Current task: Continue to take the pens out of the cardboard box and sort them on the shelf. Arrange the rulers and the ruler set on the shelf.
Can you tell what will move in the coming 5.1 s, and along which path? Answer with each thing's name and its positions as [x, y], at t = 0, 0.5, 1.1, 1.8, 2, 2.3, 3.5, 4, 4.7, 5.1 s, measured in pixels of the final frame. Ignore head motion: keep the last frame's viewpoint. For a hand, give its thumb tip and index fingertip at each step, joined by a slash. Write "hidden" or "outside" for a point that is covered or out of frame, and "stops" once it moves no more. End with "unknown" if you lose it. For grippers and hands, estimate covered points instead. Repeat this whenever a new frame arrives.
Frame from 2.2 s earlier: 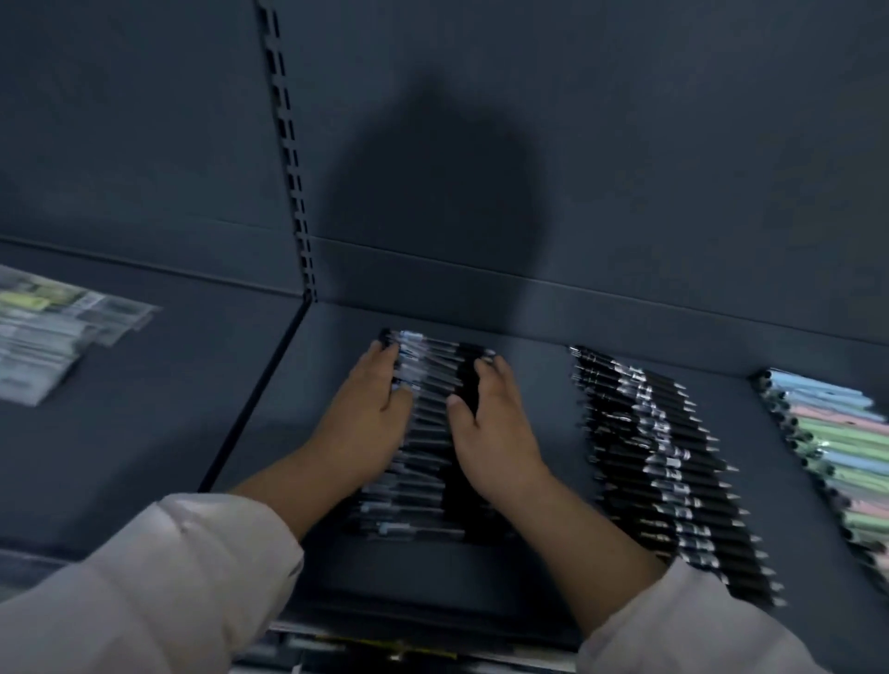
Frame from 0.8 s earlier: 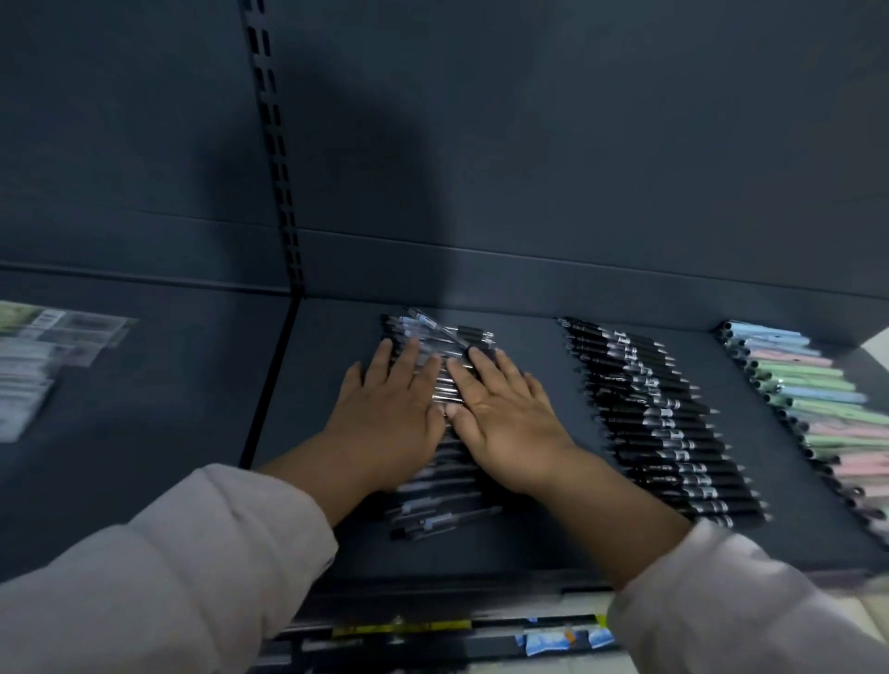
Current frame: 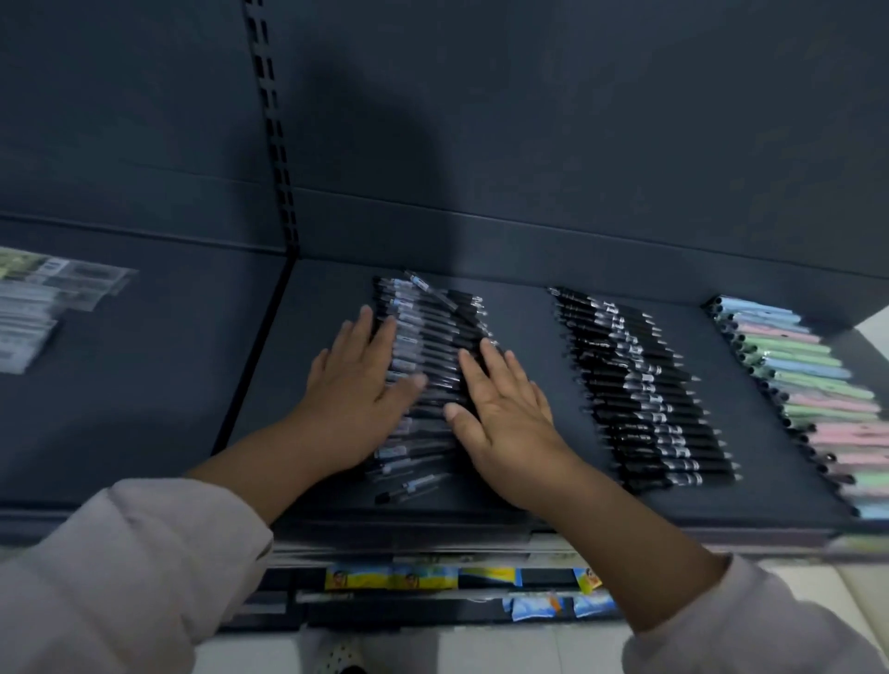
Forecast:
row of clear pens with black grips: [431, 382] [442, 380] [440, 384] [429, 395] [429, 396] [432, 397] [438, 387] [443, 385] [428, 358] [428, 358]
left hand: [430, 372]/[393, 306] [440, 470]/[430, 367] [427, 424]/[405, 359] [392, 319]/[372, 279] [380, 299]/[361, 260] [392, 288]/[380, 256] [445, 399]/[440, 341] [447, 418]/[440, 357] [227, 411]/[177, 324] outside
right hand: [446, 402]/[459, 347] [496, 444]/[510, 450] [484, 421]/[472, 380] [462, 312]/[453, 308] [453, 315]/[438, 306] [454, 306]/[447, 301] [451, 384]/[463, 332] [466, 423]/[474, 365] [317, 395]/[319, 333] outside/[18, 296]

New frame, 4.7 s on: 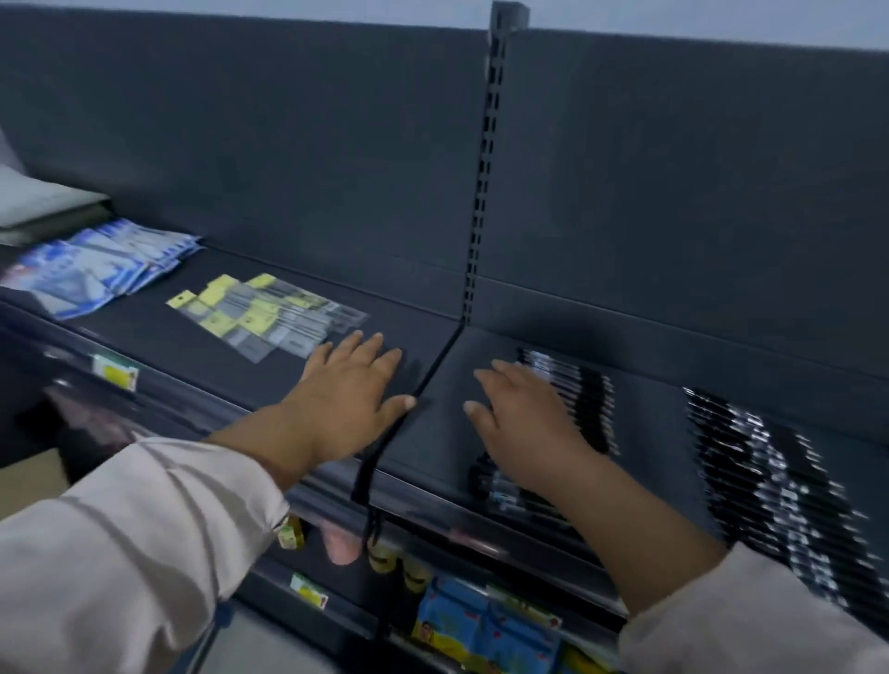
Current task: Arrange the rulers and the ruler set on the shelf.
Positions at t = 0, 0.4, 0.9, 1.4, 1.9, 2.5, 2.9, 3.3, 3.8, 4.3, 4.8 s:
stack of clear rulers with yellow labels: [268, 314] [268, 314] [294, 331] [297, 335] [286, 331] [294, 333] [299, 329] [306, 336] [312, 327] [348, 302] [354, 316]
left hand: [415, 390]/[401, 337] [235, 334]/[240, 285] [229, 333]/[243, 280] [265, 333]/[276, 281] [262, 315]/[269, 298] [263, 320]/[288, 286] [273, 310]/[279, 292] [253, 313]/[266, 279] [261, 296]/[271, 287] [300, 278]/[308, 269] [327, 304]/[337, 273]
right hand: [468, 397]/[476, 363] [305, 340]/[327, 312] [301, 324]/[346, 297] [272, 330]/[323, 305] [284, 332]/[293, 309] [292, 332]/[320, 287] [317, 334]/[307, 307] [318, 338]/[334, 301] [329, 334]/[323, 313] [376, 311]/[363, 290] [352, 309]/[389, 289]

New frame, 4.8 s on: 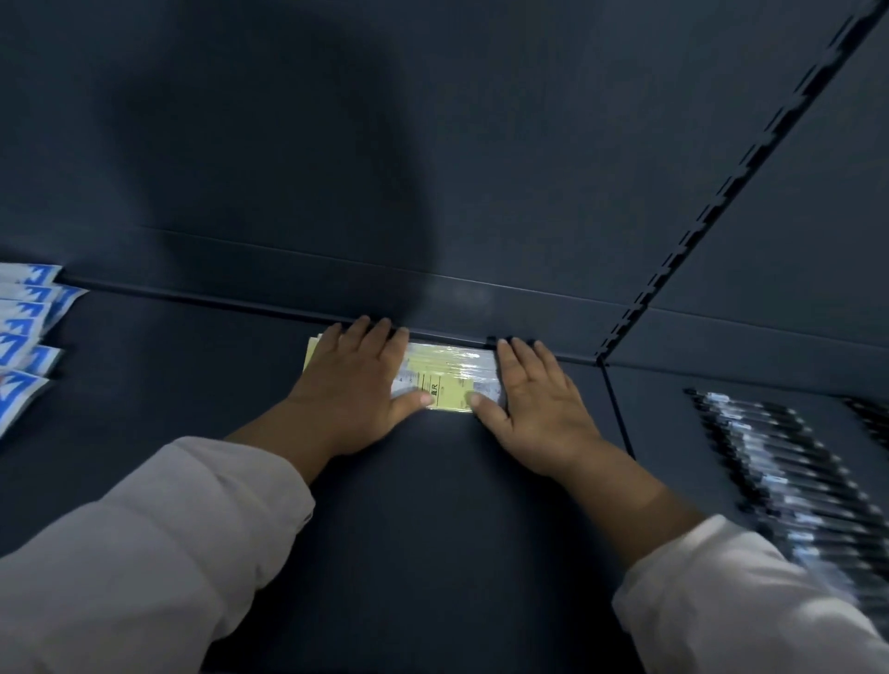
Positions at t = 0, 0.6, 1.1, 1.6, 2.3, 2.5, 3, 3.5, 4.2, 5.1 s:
stack of clear rulers with yellow labels: [433, 375] [429, 394] [431, 402] [425, 412] [434, 385] stops
pile of blue and white ruler set packs: [25, 327] [25, 327] [25, 327] [25, 327] [25, 327] [25, 327] [25, 327] outside outside outside
left hand: [436, 392]/[405, 319] [415, 423]/[408, 351] [414, 386]/[409, 330] [410, 422]/[397, 361] [251, 512]/[192, 420] [105, 598]/[15, 499] outside outside outside outside
right hand: [475, 389]/[502, 335] [480, 422]/[499, 367] [497, 394]/[502, 350] [475, 419]/[494, 367] [346, 476]/[337, 397] [271, 517]/[262, 418] outside/[32, 432] outside outside outside

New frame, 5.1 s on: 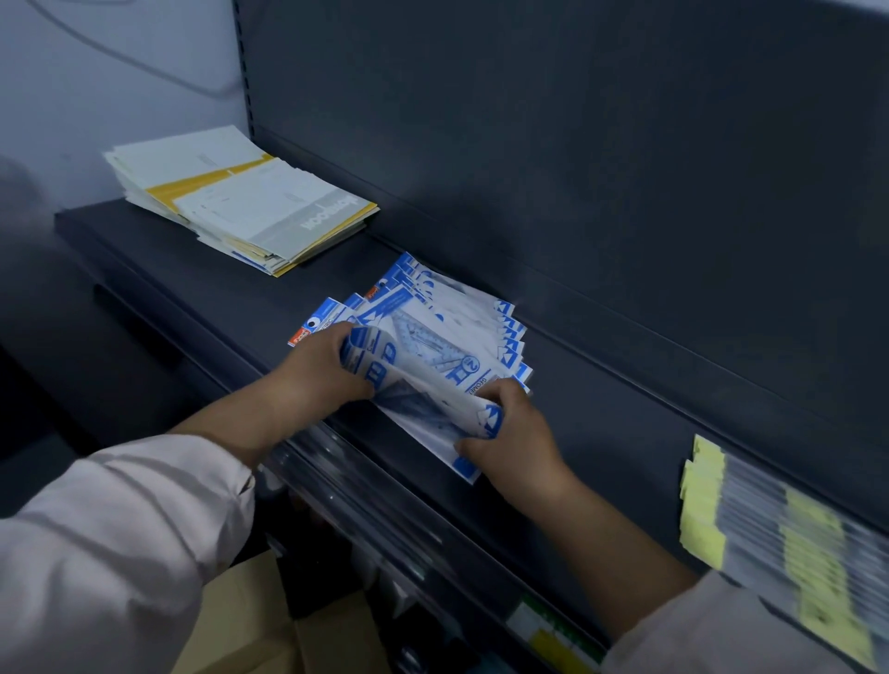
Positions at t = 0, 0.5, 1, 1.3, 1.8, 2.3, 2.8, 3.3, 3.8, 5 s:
pile of blue and white ruler set packs: [442, 341] [442, 341] [442, 341] [442, 341] [442, 341] [428, 329] [417, 340] [444, 342] [444, 342] [407, 337]
blue and white ruler set pack: [417, 386] [408, 392] [400, 380] [395, 391] [391, 405] [386, 414] [381, 422] [381, 422] [381, 422] hidden
blue and white ruler set pack: [438, 350] [438, 350] [438, 350] [438, 350] [438, 350] [427, 346] [458, 303] [420, 306] [402, 382] [379, 408]
left hand: [370, 392]/[375, 354] [349, 370]/[346, 364] [332, 354]/[339, 349] [342, 354]/[346, 349] [373, 377]/[411, 341] [373, 377]/[405, 350] [394, 339]/[402, 313] [386, 307]/[406, 310] [375, 351]/[406, 344] [378, 332]/[352, 285]
right hand: [457, 437]/[471, 397] [459, 429]/[475, 390] [457, 402]/[469, 390] [445, 420]/[460, 420] [421, 422]/[423, 408] [441, 366]/[466, 323] [481, 331]/[492, 339] [484, 329]/[498, 314] [431, 394]/[428, 381] [478, 352]/[501, 316]

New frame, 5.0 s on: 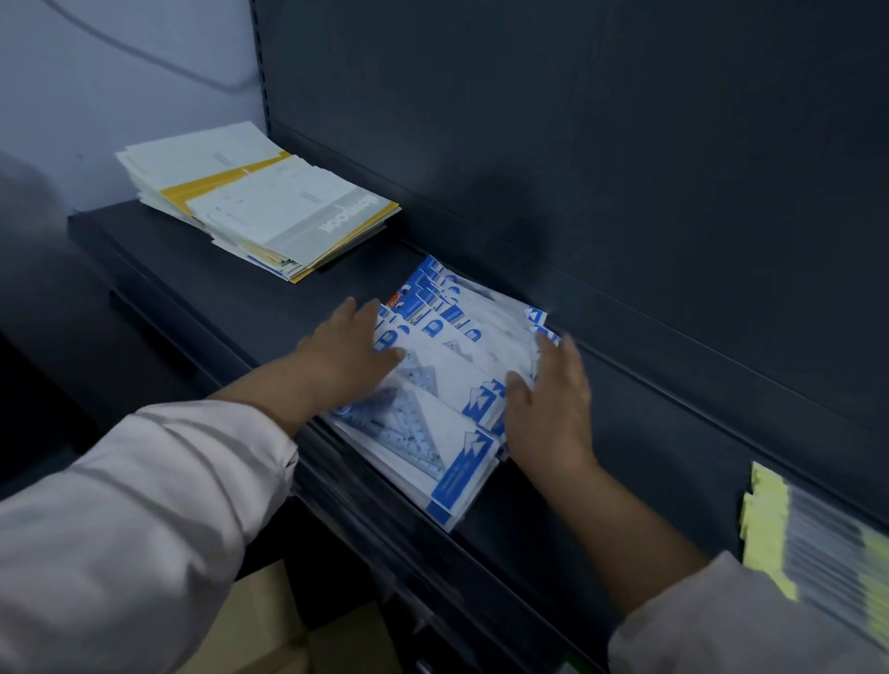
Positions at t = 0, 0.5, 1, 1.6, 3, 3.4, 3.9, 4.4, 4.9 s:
pile of blue and white ruler set packs: [444, 372] [455, 356] [460, 353] [464, 362] [440, 363] [436, 369] [432, 371] [437, 372] [446, 379]
blue and white ruler set pack: [403, 431] [402, 440] [402, 440] [402, 440] [408, 439] [398, 443] [389, 435] [383, 435] [402, 445]
left hand: [402, 346]/[373, 293] [426, 306]/[401, 266] [457, 279]/[429, 252] [457, 295]/[446, 244] [418, 431]/[379, 335] [407, 432]/[397, 363] [380, 360]/[366, 308] [399, 340]/[390, 293] [441, 316]/[425, 290]
right hand: [512, 370]/[537, 329] [509, 365]/[542, 331] [511, 341]/[563, 321] [516, 340]/[550, 314] [409, 416]/[430, 387] [406, 423]/[406, 369] [431, 408]/[453, 351] [424, 403]/[468, 351] [471, 375]/[513, 341]

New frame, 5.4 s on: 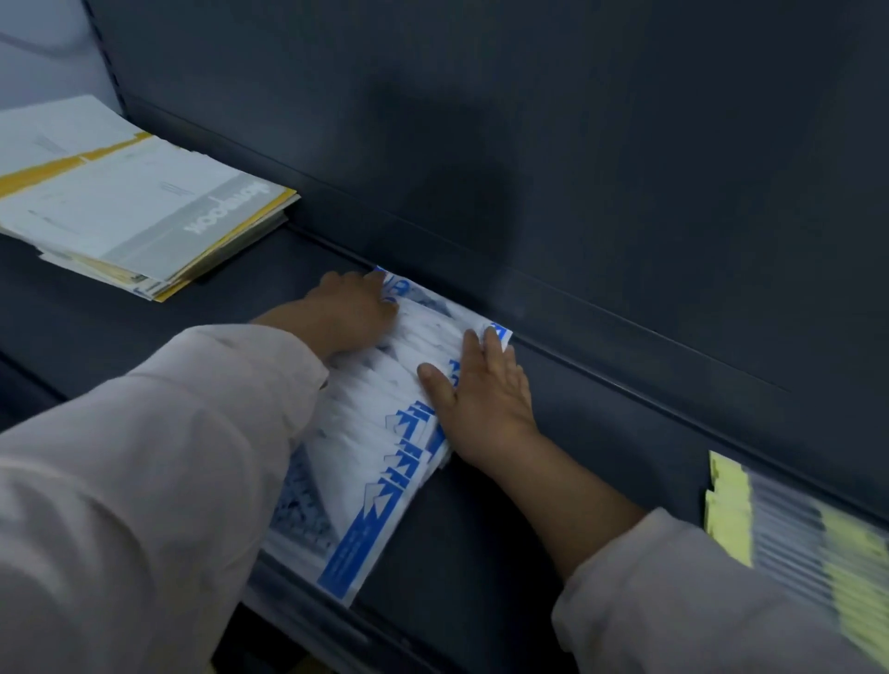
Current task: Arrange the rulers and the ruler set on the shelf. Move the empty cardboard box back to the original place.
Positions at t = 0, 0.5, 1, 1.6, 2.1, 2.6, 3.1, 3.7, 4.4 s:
pile of blue and white ruler set packs: [378, 410] [368, 393] [362, 395] [358, 375] stops
blue and white ruler set pack: [317, 511] [296, 499] [278, 491] [270, 505] stops
left hand: [390, 297]/[372, 273] [368, 389]/[355, 327] [373, 432]/[367, 366] [403, 627]/[379, 497] unknown
right hand: [424, 364]/[469, 327] [382, 418]/[426, 362] [392, 458]/[422, 393] [513, 616]/[526, 487] outside outside outside outside outside

